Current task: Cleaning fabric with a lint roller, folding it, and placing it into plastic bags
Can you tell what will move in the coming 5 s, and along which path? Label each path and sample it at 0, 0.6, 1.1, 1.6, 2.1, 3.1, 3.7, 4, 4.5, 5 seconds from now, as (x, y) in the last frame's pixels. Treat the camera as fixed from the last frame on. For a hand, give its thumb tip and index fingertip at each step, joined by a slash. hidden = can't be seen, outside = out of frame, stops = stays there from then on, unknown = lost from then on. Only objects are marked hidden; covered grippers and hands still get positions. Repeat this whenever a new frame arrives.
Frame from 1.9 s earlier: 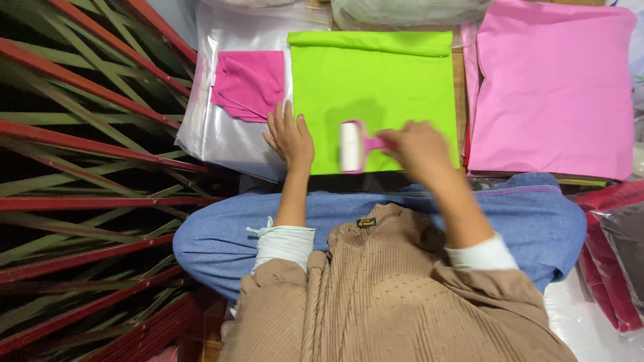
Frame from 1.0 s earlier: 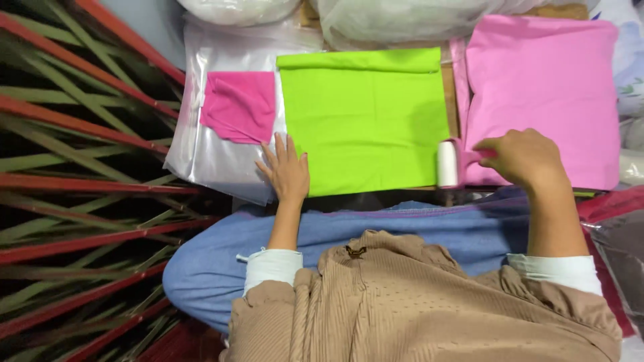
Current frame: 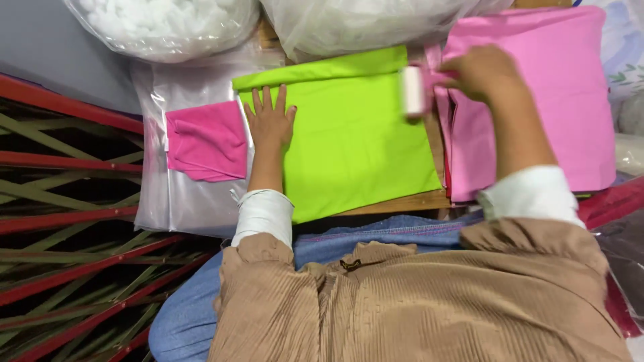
pink lint roller: (428, 85) (430, 168) (489, 141) (533, 131) stops
lime green zippered cushion cover: (340, 136) (340, 136) (340, 136) (342, 135) (378, 89) (350, 125) (339, 133) (341, 138) (344, 138) (379, 123)
left hand: (294, 108)/(283, 91) (313, 192)/(294, 172) (312, 181)/(295, 163) (370, 70)/(369, 64) (361, 2)/outside (379, 155)/(376, 138) (384, 169)/(377, 154) (378, 167)/(378, 160) (356, 165)/(357, 165) (248, 113)/(246, 113)
right hand: (438, 91)/(437, 77) (448, 184)/(444, 167) (530, 170)/(530, 149) (421, 86)/(420, 62) outside (401, 151)/(400, 132) (393, 166)/(390, 151) (393, 173)/(391, 159) (405, 168)/(402, 162) (518, 84)/(520, 73)

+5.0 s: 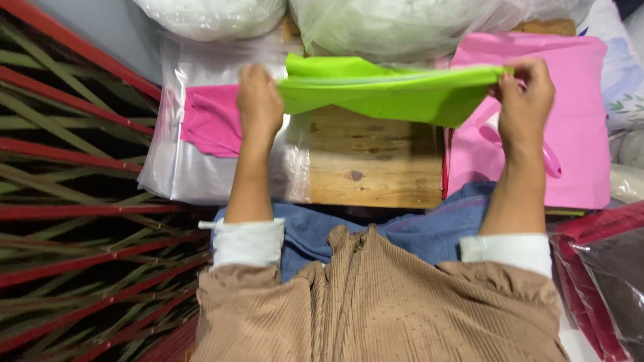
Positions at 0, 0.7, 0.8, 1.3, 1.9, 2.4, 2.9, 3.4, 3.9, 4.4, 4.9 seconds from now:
lime green zippered cushion cover: (382, 90) (368, 124) (368, 137) (373, 78) (365, 127) (363, 136) (365, 120) (372, 110) (382, 110) (412, 118) (386, 110)
left hand: (270, 82)/(269, 81) (281, 164)/(276, 162) (288, 161)/(282, 159) (261, 126)/(260, 113) (288, 169)/(283, 169) (287, 170)/(282, 171) (293, 121)/(292, 118) (303, 94)/(300, 98) (305, 123)/(308, 95) (313, 105)/(326, 100) (299, 91)/(320, 91)
right hand: (500, 73)/(501, 63) (476, 165)/(471, 161) (464, 158)/(461, 160) (563, 122)/(558, 110) (465, 176)/(466, 175) (455, 184)/(445, 178) (446, 137)/(455, 136) (459, 123)/(466, 126) (482, 115)/(473, 113) (511, 111)/(496, 83) (473, 107)/(467, 104)

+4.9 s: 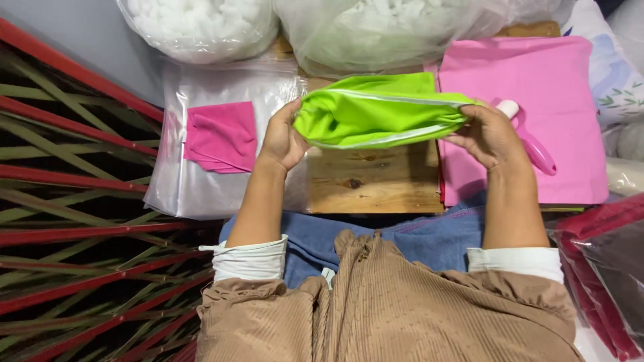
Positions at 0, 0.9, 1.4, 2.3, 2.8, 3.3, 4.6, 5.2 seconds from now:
lime green zippered cushion cover: (380, 112) (383, 80) (373, 121) (380, 75) (386, 95) (368, 93) (415, 180) (452, 174)
left hand: (292, 97)/(313, 96) (289, 106)/(292, 100) (305, 113)/(316, 110) (293, 103)/(290, 91) (318, 98)/(321, 97) (291, 79)/(286, 63) (310, 150)/(325, 150) (371, 177)/(375, 169)
right hand: (467, 104)/(461, 101) (465, 102)/(469, 93) (447, 106)/(444, 105) (458, 75)/(464, 60) (450, 83)/(453, 76) (434, 108)/(434, 72) (536, 152)/(507, 133) (529, 193)/(517, 189)

